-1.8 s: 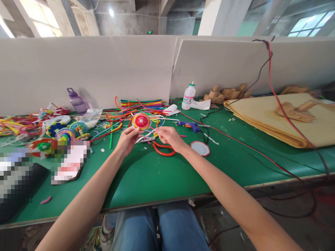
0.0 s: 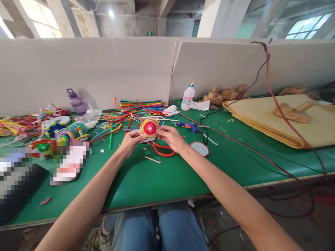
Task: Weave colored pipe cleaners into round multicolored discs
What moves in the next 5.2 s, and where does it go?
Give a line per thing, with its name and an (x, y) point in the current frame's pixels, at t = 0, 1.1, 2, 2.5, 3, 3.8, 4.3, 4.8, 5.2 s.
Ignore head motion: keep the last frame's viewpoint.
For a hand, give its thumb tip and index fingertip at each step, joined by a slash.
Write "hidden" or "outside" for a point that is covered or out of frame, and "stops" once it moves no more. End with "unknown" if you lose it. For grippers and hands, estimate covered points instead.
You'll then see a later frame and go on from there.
left hand: (147, 136)/(145, 136) (144, 132)/(144, 134) (143, 131)/(143, 133) (142, 131)/(143, 133) (144, 132)/(144, 134) (149, 137)/(150, 136) stops

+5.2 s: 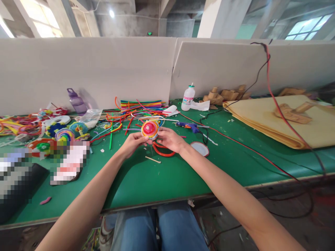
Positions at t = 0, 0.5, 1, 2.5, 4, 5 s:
multicolored pipe cleaner disc: (150, 130) (150, 130) (150, 130) (146, 126) (133, 120) (142, 125)
thin wooden stick: (153, 160) (153, 160) (153, 160) (153, 160) (153, 160) (152, 132)
left hand: (150, 137)/(151, 138) (150, 138)/(151, 138) (150, 138)/(151, 138) (146, 133)/(146, 134) (138, 127)/(137, 127) (145, 132)/(144, 131)
right hand: (157, 133)/(157, 131) (157, 134)/(157, 133) (156, 135)/(158, 132) (155, 133)/(157, 136) (147, 152)/(153, 154) (156, 135)/(155, 136)

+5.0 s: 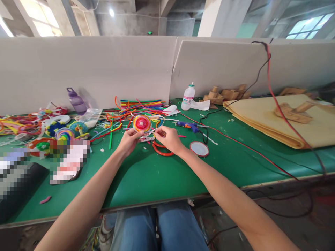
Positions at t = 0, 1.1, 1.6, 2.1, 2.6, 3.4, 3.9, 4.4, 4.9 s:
thin wooden stick: (152, 131) (151, 131) (152, 132) (152, 132) (150, 132) (151, 132) (152, 132) (151, 132) (148, 137)
right hand: (155, 134)/(155, 135) (154, 134)/(154, 135) (154, 134)/(154, 136) (154, 134)/(154, 136) (154, 133)/(154, 135) (153, 134)/(153, 136) (153, 134)/(153, 136) (153, 134)/(153, 135) (149, 138)/(152, 144)

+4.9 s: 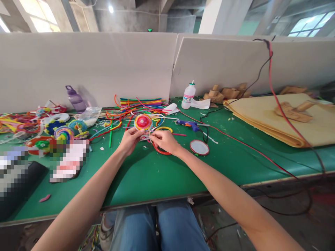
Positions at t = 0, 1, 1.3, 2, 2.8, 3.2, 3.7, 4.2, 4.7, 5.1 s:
right hand: (149, 136)/(152, 142) (149, 139)/(151, 144) (146, 144)/(148, 146) (152, 133)/(153, 137) stops

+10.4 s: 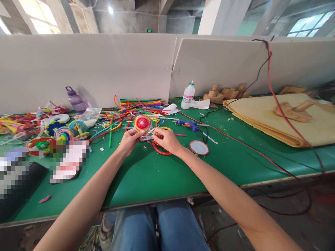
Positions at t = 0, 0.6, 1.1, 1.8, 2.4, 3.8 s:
multicolored pipe cleaner disc: (142, 123) (142, 123) (142, 124) (134, 120) (144, 123) (142, 122)
thin wooden stick: (150, 132) (150, 132) (150, 132) (146, 141) (149, 157) (149, 157)
left hand: (146, 131)/(146, 130) (146, 131)/(146, 131) (145, 131)/(145, 131) (139, 126)/(139, 126) (146, 131)/(147, 131) (143, 128)/(144, 130)
right hand: (153, 136)/(155, 139) (153, 136)/(155, 139) (153, 136)/(155, 139) (148, 143)/(149, 145) (158, 125)/(158, 127) (168, 120)/(169, 126)

